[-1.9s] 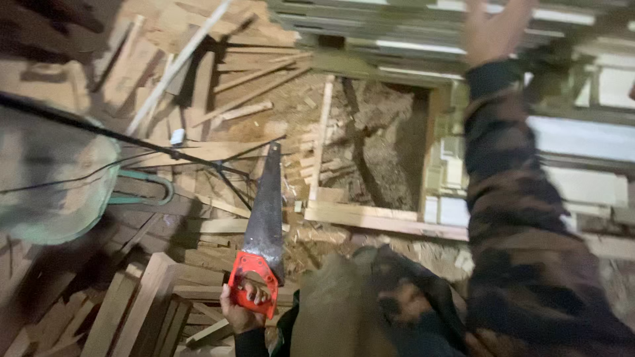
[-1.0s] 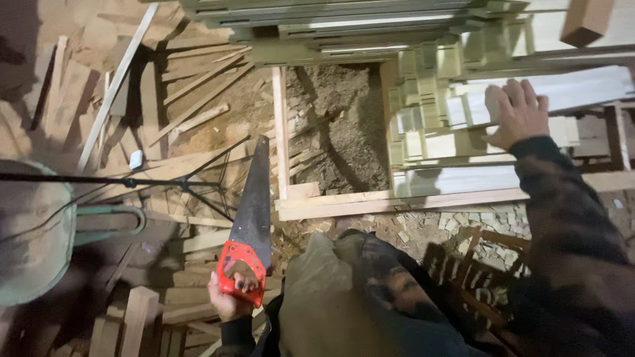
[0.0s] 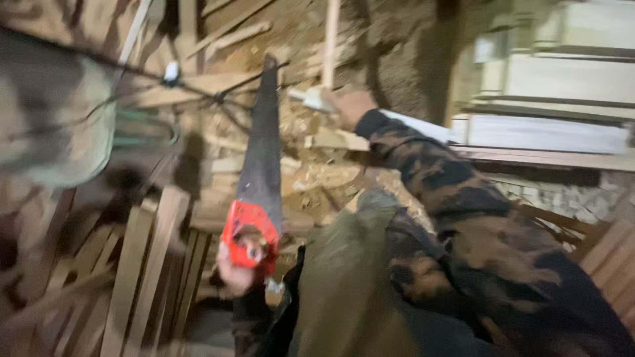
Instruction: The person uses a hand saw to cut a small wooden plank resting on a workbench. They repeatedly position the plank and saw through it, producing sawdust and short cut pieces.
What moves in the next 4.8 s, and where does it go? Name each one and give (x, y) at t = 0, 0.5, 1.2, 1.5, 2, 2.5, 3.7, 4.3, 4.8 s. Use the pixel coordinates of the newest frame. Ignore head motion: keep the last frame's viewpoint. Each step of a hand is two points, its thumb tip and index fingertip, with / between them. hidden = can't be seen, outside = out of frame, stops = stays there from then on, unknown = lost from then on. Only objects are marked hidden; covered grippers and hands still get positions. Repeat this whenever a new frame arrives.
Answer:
hand saw with red handle: (260, 174) (266, 173) (267, 156) (286, 162) (305, 167) (311, 177) (316, 162) (319, 146) (322, 127)
pale wooden plank with notched ends: (375, 117) (381, 129) (391, 135) (391, 132) (385, 135) (384, 133) (391, 133) (385, 135) (381, 128)
left hand: (221, 245)/(241, 225) (229, 245)/(245, 222) (227, 233)/(240, 207) (253, 234)/(264, 221) (290, 229)/(289, 206) (289, 255)/(292, 235) (304, 232)/(297, 210) (314, 213)/(309, 190) (319, 189)/(317, 176)
right hand: (327, 119)/(328, 95) (332, 131)/(335, 102) (348, 137)/(344, 111) (353, 135)/(347, 114) (335, 112)/(347, 116) (344, 108)/(352, 109) (352, 105)/(363, 116) stops

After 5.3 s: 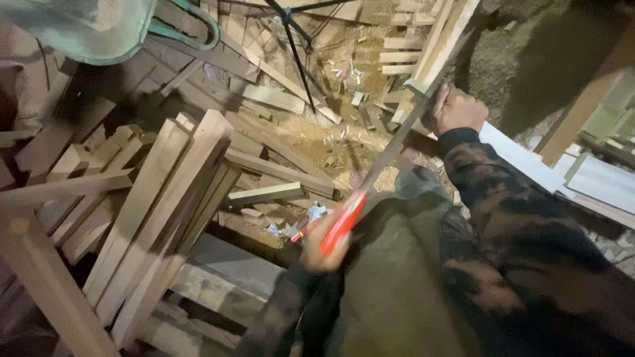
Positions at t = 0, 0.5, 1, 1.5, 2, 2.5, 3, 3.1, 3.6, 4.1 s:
hand saw with red handle: (387, 159) (380, 136) (366, 127) (352, 138) (312, 106) (330, 126) (351, 131) (355, 130) (375, 125) (362, 164)
pale wooden plank with notched ends: (486, 136) (485, 129) (493, 125) (479, 118) (451, 121) (448, 118) (476, 112) (480, 114) (478, 108) (483, 112)
left hand: (343, 229)/(350, 198) (339, 208)/(342, 177) (292, 194)/(316, 181) (271, 201)/(298, 196) (242, 189)/(266, 186) (260, 200)/(284, 218) (308, 208)/(318, 184) (320, 207)/(323, 178) (351, 209)/(349, 189) (329, 266)/(326, 227)
right hand: (440, 85)/(442, 97) (430, 77)/(439, 85) (431, 68)/(439, 70) (466, 130)/(488, 116) (459, 130)/(440, 137) (419, 131)/(426, 87) (449, 119)/(453, 86) (440, 112)/(448, 81) (410, 72)/(431, 84) (413, 70)/(422, 78)

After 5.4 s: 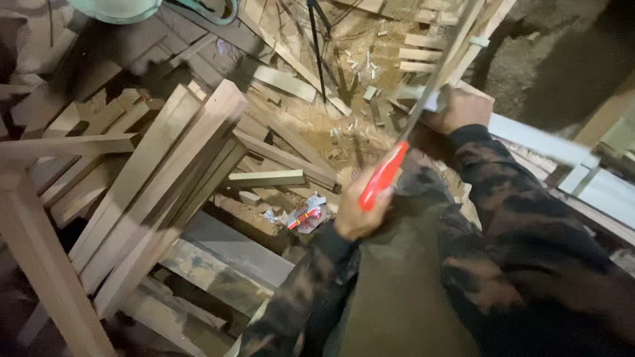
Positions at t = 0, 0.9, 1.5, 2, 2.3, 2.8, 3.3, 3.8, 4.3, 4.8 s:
hand saw with red handle: (417, 114) (374, 183) (395, 130) (394, 144) (419, 102) (387, 137) (397, 121) (364, 138) (318, 154) (320, 154)
pale wooden plank with notched ends: (501, 129) (493, 138) (488, 122) (494, 137) (494, 139) (489, 134) (485, 135) (482, 139) (480, 105) outside
left hand: (385, 188)/(384, 165) (331, 273)/(327, 247) (370, 223)/(364, 190) (368, 225)/(369, 182) (394, 171)/(388, 144) (352, 204)/(353, 181) (359, 194)/(361, 172) (323, 201)/(331, 174) (283, 189)/(299, 190) (287, 182)/(301, 168)
right hand: (427, 104)/(439, 97) (422, 113)/(444, 101) (428, 117)/(438, 102) (437, 113)/(444, 98) (433, 103)/(443, 95) (422, 112)/(442, 91) (433, 112)/(437, 99) (413, 111)/(433, 88) (497, 131)/(514, 120) unknown

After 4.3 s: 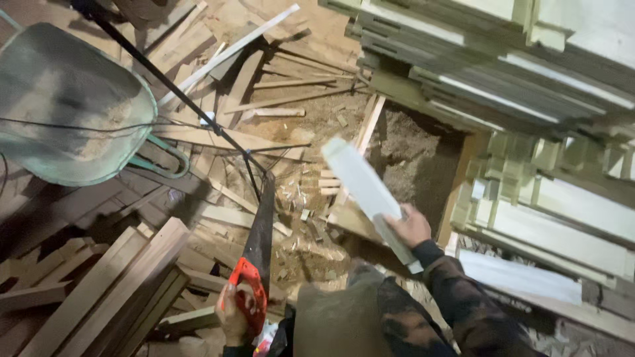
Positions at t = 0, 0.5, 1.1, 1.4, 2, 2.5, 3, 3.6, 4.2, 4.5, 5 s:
hand saw with red handle: (258, 253) (259, 252) (273, 257) (281, 256) (275, 266) (262, 278) (295, 233) (364, 237) (357, 264) (375, 223) (374, 226)
pale wooden plank with notched ends: (372, 201) outside hidden hidden hidden hidden hidden hidden hidden hidden hidden
pale wooden plank with notched ends: (516, 277) (516, 277) (516, 277) (524, 280) (472, 264) (428, 232) (427, 234) (429, 236) stops
left hand: (229, 287)/(244, 287) (232, 280)/(245, 267) (234, 259)/(255, 260) (244, 238)/(263, 254) (234, 263)/(254, 281) (224, 289)/(244, 303) (270, 296)/(267, 267) (346, 286)/(342, 261) (332, 340)/(331, 304) (357, 274)/(357, 257) (358, 281)/(356, 256)
right hand: (386, 217)/(398, 208) outside (440, 200)/(446, 193) (468, 261)/(475, 254) (435, 272)/(453, 243) (377, 229)/(390, 200) (381, 217)/(403, 205) (385, 200)/(392, 212) (386, 200)/(396, 213) (385, 197)/(399, 213) (384, 203)/(392, 210)

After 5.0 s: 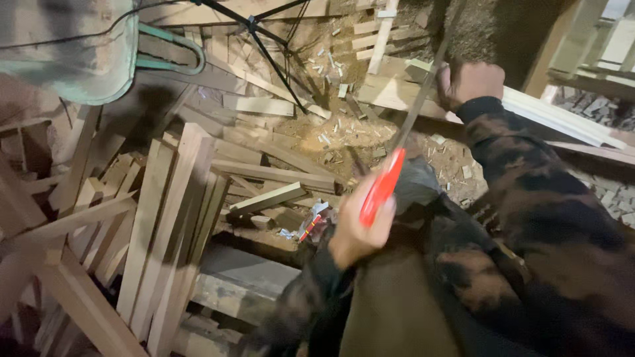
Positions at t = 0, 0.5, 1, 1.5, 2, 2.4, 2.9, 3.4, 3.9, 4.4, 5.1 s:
hand saw with red handle: (411, 121) (395, 154) (430, 73) (404, 111) (419, 76) (373, 152) (410, 76) (345, 133) (346, 136) (358, 136) (381, 155)
pale wooden plank with notched ends: (516, 105) (519, 99) (518, 103) (510, 101) (514, 92) (505, 88) (516, 93) (504, 92) (504, 83) (508, 79) (473, 89)
left hand: (389, 200)/(387, 166) (374, 237)/(370, 197) (418, 140)/(414, 104) (389, 188)/(388, 169) (399, 149)/(400, 119) (346, 239)/(346, 201) (392, 161)/(388, 133) (330, 210)/(331, 174) (331, 205)/(334, 177) (341, 213)/(341, 183) (366, 207)/(367, 182)
right hand: (439, 68)/(453, 76) (434, 86)/(459, 70) (448, 81)/(461, 76) (430, 91)/(456, 76) (440, 85)/(463, 71) (435, 80)/(464, 67) (441, 82)/(466, 61) (439, 38)/(464, 48) (461, 20)/(464, 26) (435, 64)/(467, 35) (454, 41)/(472, 41)

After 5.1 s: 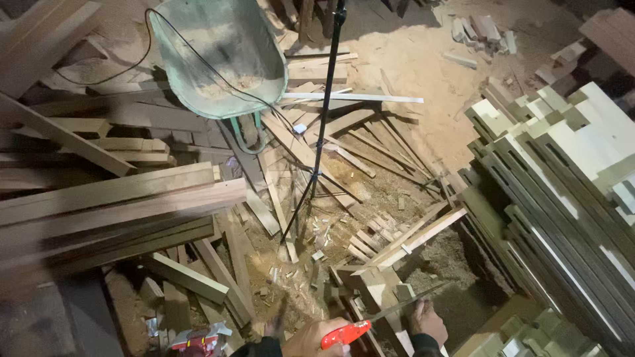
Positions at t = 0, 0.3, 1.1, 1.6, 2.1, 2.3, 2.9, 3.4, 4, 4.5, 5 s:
pale wooden plank with notched ends: (423, 329) (429, 325) (430, 331) (431, 331) (431, 334) (431, 333) (430, 336) stops
left hand: (348, 342)/(353, 326) (345, 344)/(350, 329) (345, 346)/(351, 333) (345, 350)/(350, 333) (344, 352)/(347, 338) (346, 351)/(349, 337) (345, 351)/(351, 337) (345, 352)/(353, 336) (344, 353)/(351, 335) (345, 347)/(351, 334) (339, 338)/(351, 323)
right hand: (420, 295)/(424, 305) (421, 292)/(424, 299) (420, 291)/(426, 302) (421, 293)/(426, 300) (421, 293)/(425, 298) (419, 294)/(423, 297) (419, 295)/(422, 300) (419, 294)/(422, 301) (420, 294)/(421, 301) (416, 296)/(423, 296) (401, 302)/(424, 302)

